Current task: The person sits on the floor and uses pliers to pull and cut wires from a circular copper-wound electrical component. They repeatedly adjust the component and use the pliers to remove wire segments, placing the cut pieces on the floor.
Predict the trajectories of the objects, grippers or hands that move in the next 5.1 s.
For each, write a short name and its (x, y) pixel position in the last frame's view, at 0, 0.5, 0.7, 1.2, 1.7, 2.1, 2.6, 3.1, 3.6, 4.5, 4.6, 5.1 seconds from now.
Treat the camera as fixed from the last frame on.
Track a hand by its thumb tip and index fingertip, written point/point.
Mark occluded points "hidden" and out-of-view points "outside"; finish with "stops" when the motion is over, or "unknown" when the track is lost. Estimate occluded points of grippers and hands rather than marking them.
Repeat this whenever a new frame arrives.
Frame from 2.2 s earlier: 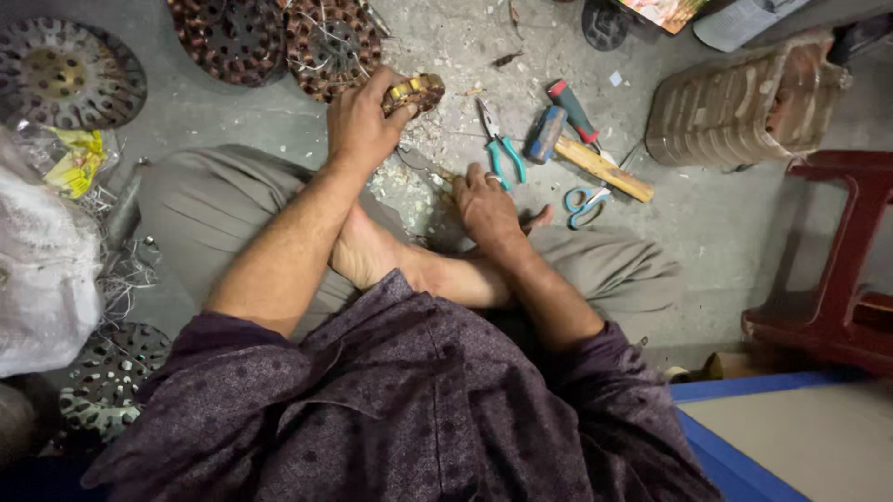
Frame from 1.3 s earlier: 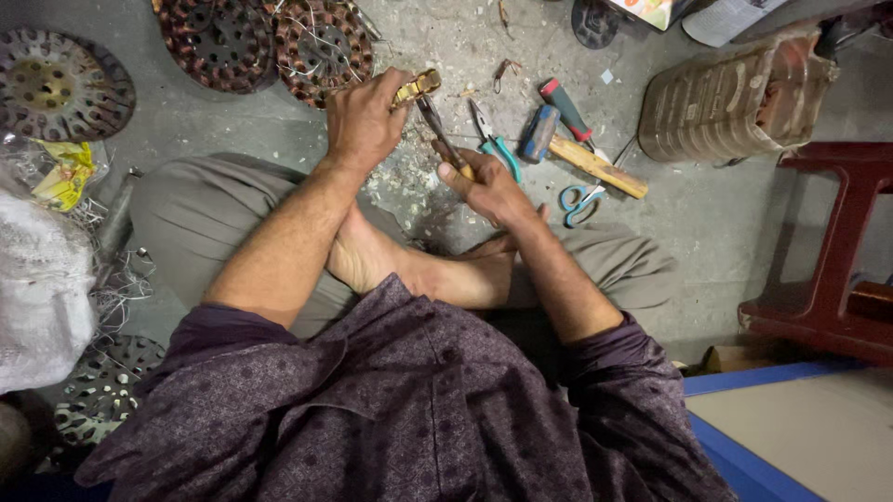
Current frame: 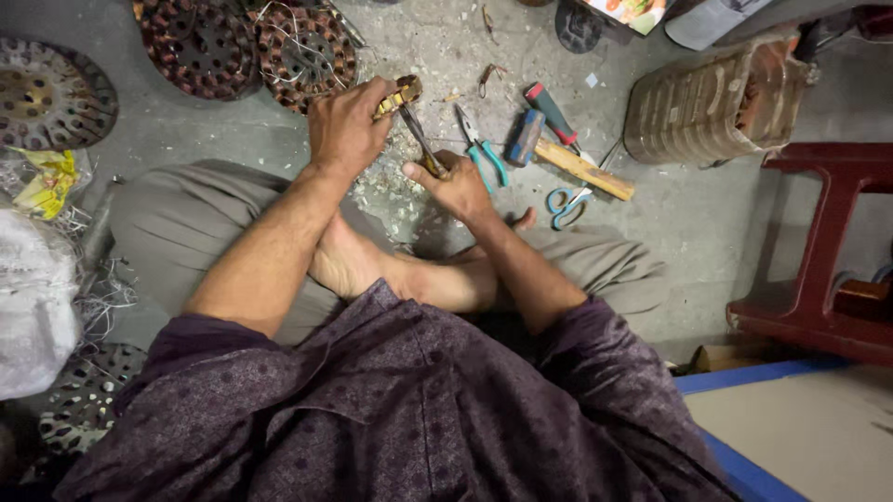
small copper-wound stator with yellow rim: (395, 99) (405, 100) (406, 111) (370, 109) (375, 113) (383, 118) stops
yellow-handled pliers: (426, 148) (438, 145) (444, 153) (404, 162) (409, 164) (414, 165) (410, 169) (410, 162) (427, 163) stops
left hand: (390, 115)/(390, 88) (400, 120)/(400, 87) (399, 126)/(401, 95) (365, 128)/(367, 92) (368, 132)/(372, 96) (374, 139)/(378, 105) (374, 144)/(380, 108) (375, 135)/(381, 102) (373, 145)/(388, 110) stops
right hand: (407, 171)/(429, 171) (418, 157)/(451, 150) (432, 167)/(453, 175) (400, 184)/(425, 194) (406, 188)/(420, 190) (412, 184)/(426, 177) (403, 184)/(424, 165) (385, 180)/(412, 181) (416, 181)/(439, 199) (417, 191)/(436, 205) (419, 188)/(441, 201) (406, 175)/(427, 167)

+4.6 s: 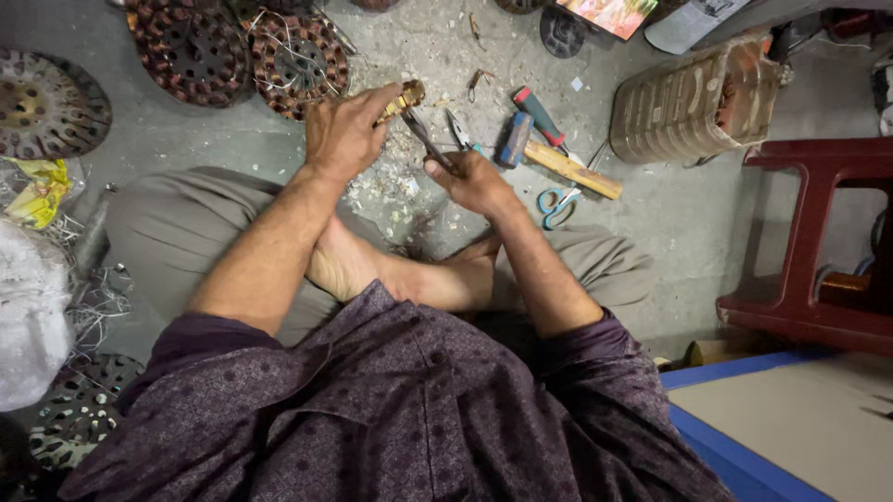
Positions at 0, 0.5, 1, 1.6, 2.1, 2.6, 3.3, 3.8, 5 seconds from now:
small copper-wound stator with yellow rim: (400, 100) (397, 97) (410, 95) (408, 98) (407, 102) (408, 105) (410, 97) (406, 103) (417, 115)
yellow-handled pliers: (431, 148) (428, 144) (444, 136) (440, 144) (433, 152) (437, 158) (437, 147) (443, 154) (449, 168)
left hand: (385, 127)/(397, 86) (384, 126)/(394, 83) (396, 115)/(405, 75) (391, 126)/(403, 81) (393, 126)/(403, 86) (391, 127)/(407, 90) (402, 122)/(408, 79) (402, 121)/(405, 87) (404, 138)/(418, 95)
right hand: (427, 169)/(448, 184) (414, 157)/(434, 152) (424, 154)/(448, 136) (442, 164)/(464, 175) (441, 174)/(463, 174) (428, 172)/(438, 155) (419, 166)/(445, 168) (442, 177)/(453, 193) (451, 186)/(457, 176)

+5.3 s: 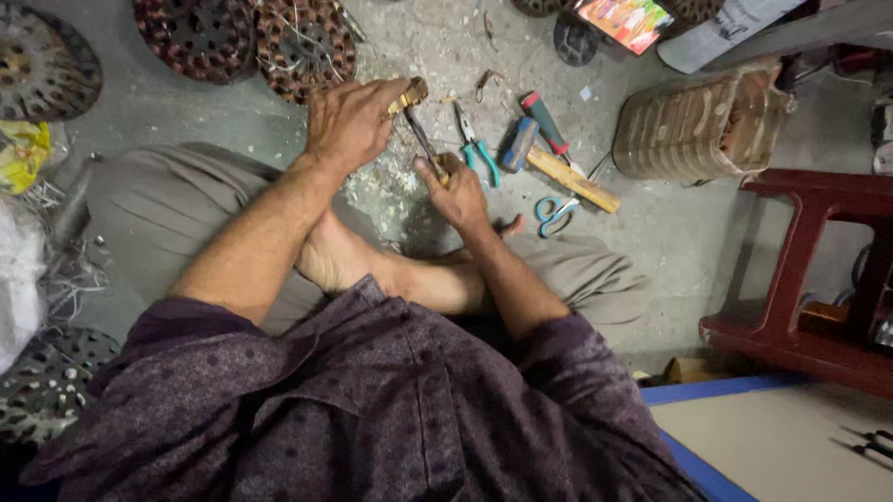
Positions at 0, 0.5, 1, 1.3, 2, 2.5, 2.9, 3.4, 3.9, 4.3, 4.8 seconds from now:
teal-handled long-nose pliers: (473, 144) (476, 132) (482, 126) stops
right hand: (418, 164)/(437, 162) (416, 159)/(449, 157) (437, 173)/(436, 180) (439, 178)/(443, 191) (426, 172)/(443, 155) (416, 154)/(444, 153) (425, 159)/(452, 172) (434, 167)/(437, 179) (436, 180)/(439, 183) (436, 177)/(444, 168) (411, 168)/(435, 172)

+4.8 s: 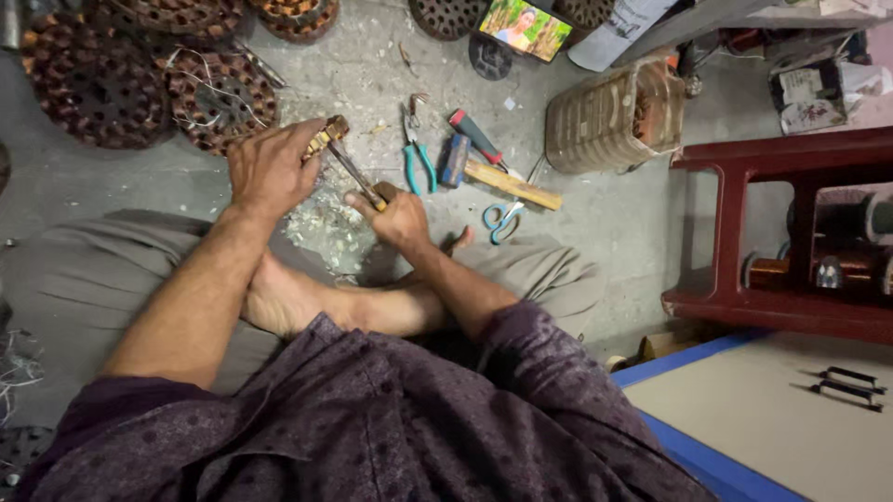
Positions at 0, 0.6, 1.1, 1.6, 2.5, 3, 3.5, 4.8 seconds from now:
right hand: (345, 199)/(373, 200) (383, 208)/(388, 190) (369, 201)/(382, 215) (371, 204)/(385, 197) (345, 202)/(370, 200) (375, 206)/(383, 187) (370, 204)/(394, 219) (389, 209)/(389, 200)

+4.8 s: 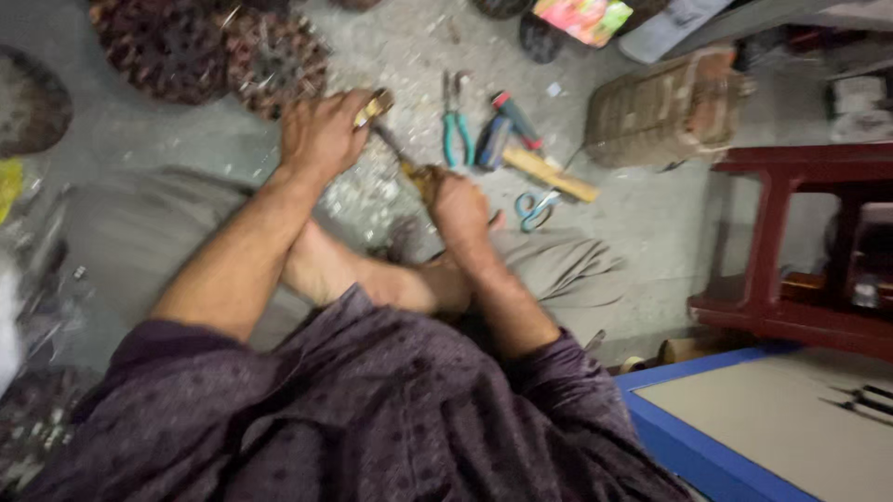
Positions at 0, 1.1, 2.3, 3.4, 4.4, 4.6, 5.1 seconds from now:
right hand: (431, 181)/(431, 173) (394, 168)/(416, 168) (410, 184)/(416, 180) (388, 173)/(410, 178) (412, 179)/(423, 178) (411, 180)/(430, 184) (410, 172)/(423, 156)

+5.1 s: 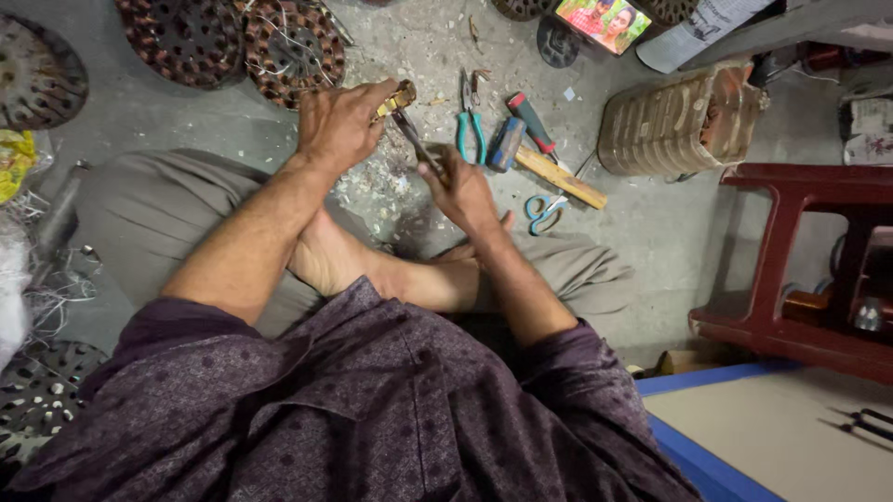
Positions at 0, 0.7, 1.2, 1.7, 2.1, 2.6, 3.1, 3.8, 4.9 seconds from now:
left hand: (379, 126)/(391, 83) (383, 122)/(395, 77) (392, 115)/(391, 86) (388, 119)/(392, 82) (384, 121)/(390, 83) (387, 131)/(399, 91) (393, 122)/(404, 86) (389, 110)/(389, 76) (389, 125)/(401, 93)
right hand: (419, 167)/(433, 151) (398, 155)/(424, 151) (415, 164)/(435, 155) (421, 184)/(424, 175) (422, 181)/(427, 173) (417, 175)/(440, 170) (417, 164)/(435, 167) (428, 173)/(433, 174) (413, 177)/(439, 169)

